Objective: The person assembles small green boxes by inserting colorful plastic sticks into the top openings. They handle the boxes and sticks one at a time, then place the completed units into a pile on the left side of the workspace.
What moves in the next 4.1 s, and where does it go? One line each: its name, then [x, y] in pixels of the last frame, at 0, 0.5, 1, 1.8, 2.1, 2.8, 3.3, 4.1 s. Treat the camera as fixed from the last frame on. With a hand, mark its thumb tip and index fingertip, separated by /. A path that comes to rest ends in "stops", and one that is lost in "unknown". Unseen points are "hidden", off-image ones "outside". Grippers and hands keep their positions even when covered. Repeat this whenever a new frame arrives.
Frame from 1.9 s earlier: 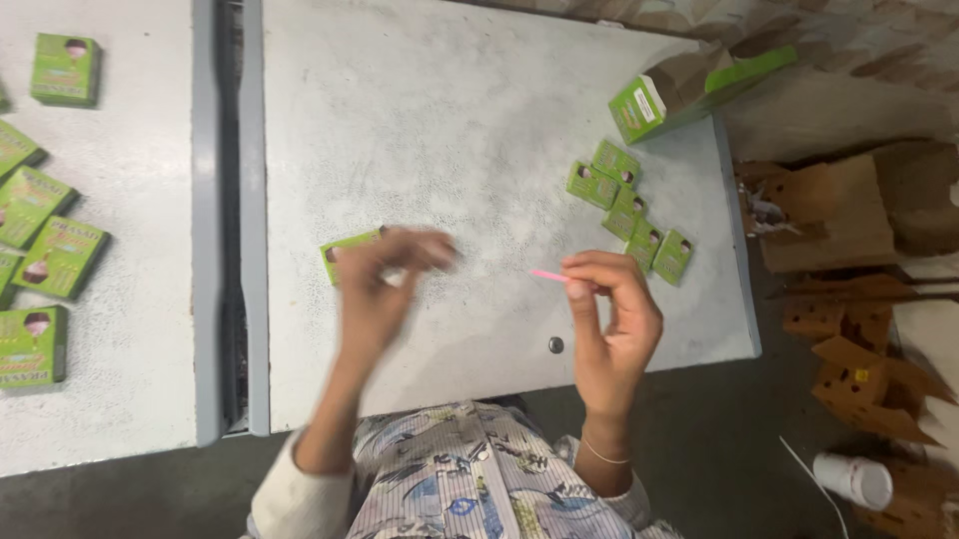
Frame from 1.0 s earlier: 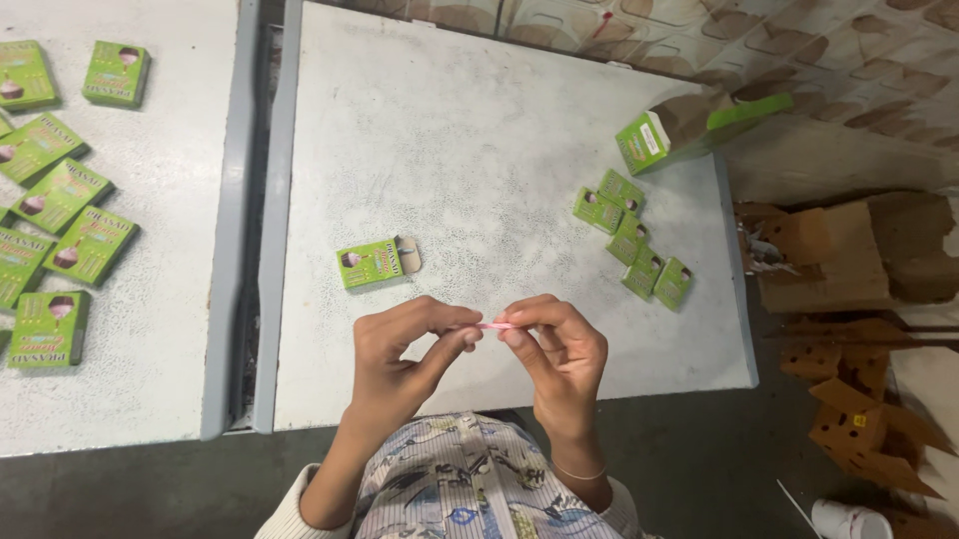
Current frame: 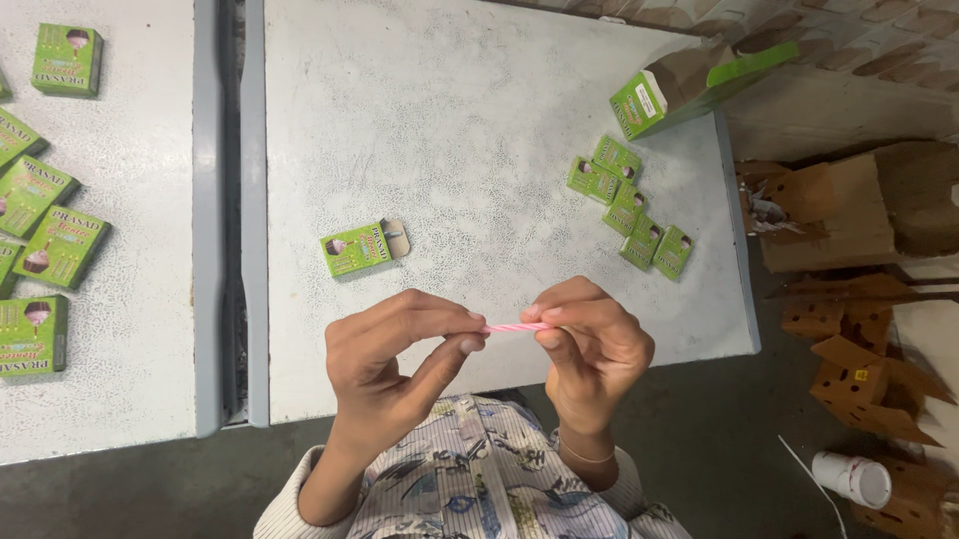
pink striped stick: [512, 328] [452, 247] [399, 236] hidden hidden hidden hidden hidden
small green box: [357, 249] [357, 249] [362, 236] [421, 255] [428, 263] [452, 275] [472, 279] [417, 285]
left hand: [473, 333]/[474, 318] [378, 281]/[331, 199] [370, 261]/[345, 195] [452, 267]/[421, 217] [466, 279]/[429, 233] [476, 290]/[451, 250] [482, 303]/[471, 256] [406, 296]/[409, 268]
right hand: [540, 325]/[552, 317] [467, 238]/[465, 229] [409, 221]/[415, 221] [461, 225]/[463, 215] [477, 252]/[474, 222] [471, 283]/[481, 269] [492, 277]/[497, 263] [495, 295]/[504, 262]

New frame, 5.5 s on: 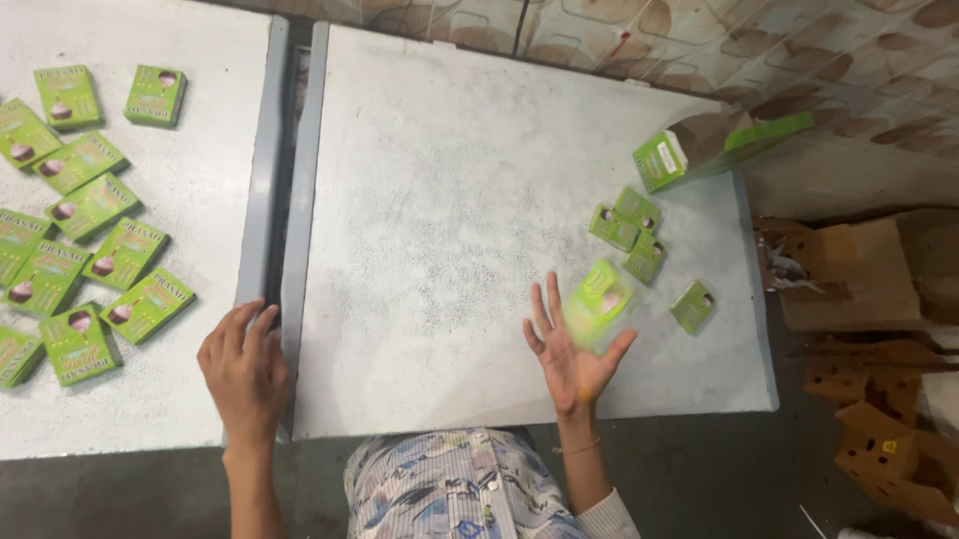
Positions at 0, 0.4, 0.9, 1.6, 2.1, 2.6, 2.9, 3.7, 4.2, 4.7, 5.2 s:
small green box: [598, 302] [475, 319] [466, 322] [409, 225] [409, 236] [461, 304] [467, 306] [481, 269] [475, 267] [476, 243] [517, 266]
left hand: [270, 338]/[267, 311] [294, 350]/[296, 322] [384, 344]/[390, 316] [341, 321]/[335, 291] [405, 265]/[377, 212] [439, 304]/[454, 322] [450, 337]/[464, 322] [453, 293]/[453, 262] [451, 296]/[447, 264] [437, 271]/[445, 247] [407, 292]/[417, 266]
right hand: [626, 336]/[592, 276] [492, 337]/[501, 297] [448, 364]/[471, 297] [515, 352]/[536, 312] [463, 343]/[473, 306] [461, 331]/[466, 279] [478, 347]/[467, 283] [480, 288]/[513, 244] [470, 295]/[508, 248] [496, 270]/[499, 254] [534, 285]/[533, 290]

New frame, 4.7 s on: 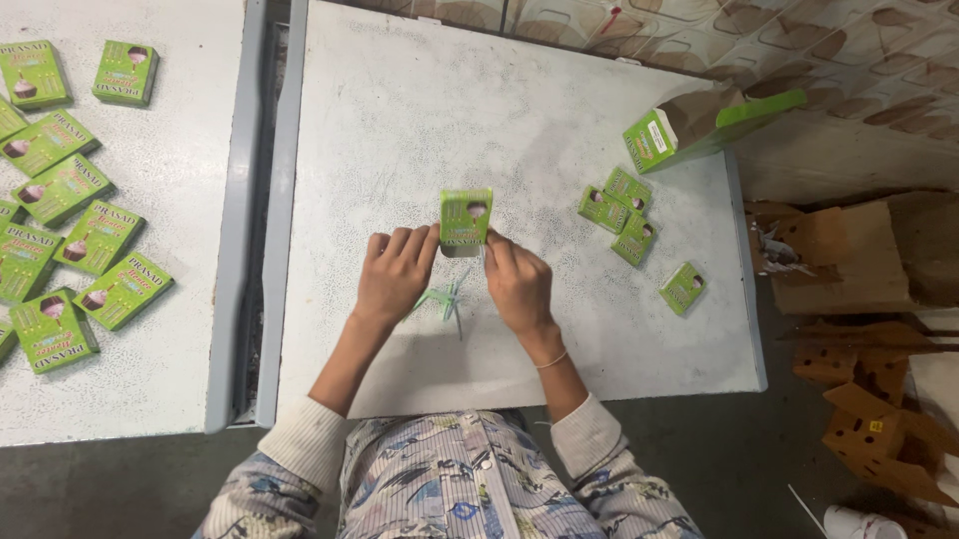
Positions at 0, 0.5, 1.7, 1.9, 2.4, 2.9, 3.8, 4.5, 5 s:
small green box: [465, 219] [508, 243] [480, 161] [398, 85] [385, 94] [358, 230] stops
light blue stick: hidden [469, 238] [661, 262] [623, 267] [599, 287] [585, 279] [424, 339] [385, 313] [382, 264]
left hand: [425, 248]/[434, 223] [395, 270]/[405, 242] [304, 290]/[311, 279] [320, 283]/[320, 269] [420, 131]/[402, 58] [284, 290]/[283, 272] [397, 331]/[397, 313] [351, 325]/[347, 314] [340, 300]/[345, 267]
right hand: [486, 247]/[489, 231] [525, 264]/[524, 269] [644, 273]/[642, 271] [619, 274]/[616, 274] [595, 290]/[593, 290] [583, 287]/[584, 289] [440, 351]/[447, 347] [414, 313]/[420, 305] [398, 266]/[401, 264]

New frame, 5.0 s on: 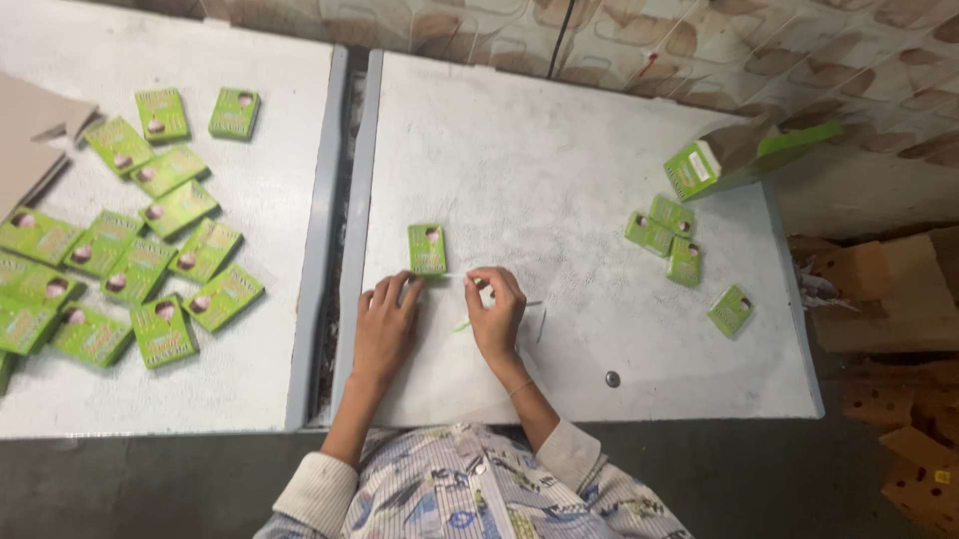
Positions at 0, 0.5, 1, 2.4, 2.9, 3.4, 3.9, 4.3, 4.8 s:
left hand: [414, 309]/[420, 279] [412, 313]/[420, 287] [407, 316]/[418, 282] [452, 309]/[455, 292] [413, 331]/[422, 288] [419, 333]/[429, 294] [410, 321]/[420, 292] [405, 318]/[418, 287] [401, 323]/[391, 312]
right hand: [468, 278]/[471, 276] [451, 287]/[455, 285] [463, 278]/[471, 268] [502, 298]/[512, 292] [441, 282]/[442, 276] [439, 281]/[441, 277] [433, 304]/[440, 287] [555, 313]/[568, 288] [564, 312]/[570, 293]

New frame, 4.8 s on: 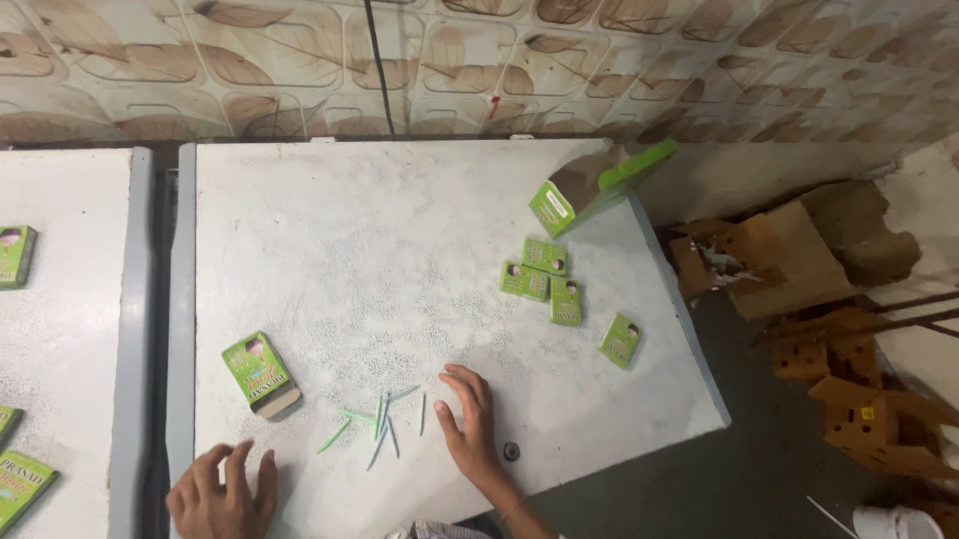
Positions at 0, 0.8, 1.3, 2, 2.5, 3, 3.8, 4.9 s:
pale blue stick: [423, 413] [423, 413] [423, 413] [423, 413] [423, 413] [423, 413] [419, 397] [308, 451]
left hand: [261, 466]/[244, 458] [234, 462]/[237, 473] [236, 466]/[236, 466] [240, 461]/[239, 463] [248, 472]/[248, 468] [266, 481]/[266, 460] [270, 463]/[257, 473] [290, 462]/[287, 446]
right hand: [440, 412]/[446, 387] [436, 423]/[443, 398] [433, 416]/[439, 396] [435, 414]/[445, 418] [430, 422]/[438, 415] [414, 429]/[429, 422] [430, 405]/[429, 395] [301, 457]/[306, 447]

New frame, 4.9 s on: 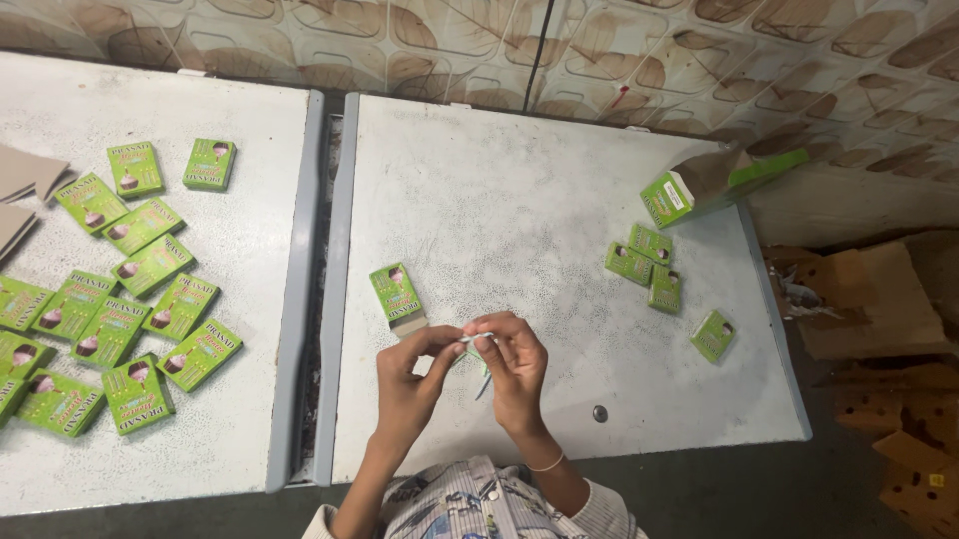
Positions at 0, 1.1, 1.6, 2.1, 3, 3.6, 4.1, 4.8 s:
pale blue stick: [477, 338] [418, 315] hidden hidden hidden hidden hidden hidden
blue stick: [511, 337] [511, 337] [511, 337] [522, 345] [493, 354] [469, 361] [420, 307] hidden
left hand: [459, 346]/[456, 332] [399, 321]/[388, 277] [399, 324]/[386, 280] [408, 333]/[388, 297] [460, 372]/[476, 382] [449, 378]/[453, 368] [403, 367]/[403, 324] [402, 365]/[406, 324]
right hand: [473, 341]/[478, 334] [428, 318]/[434, 317] [426, 318]/[423, 309] [531, 352]/[536, 350] [466, 377]/[466, 367] [485, 368]/[480, 362] [428, 316]/[433, 315] [497, 330]/[492, 320]

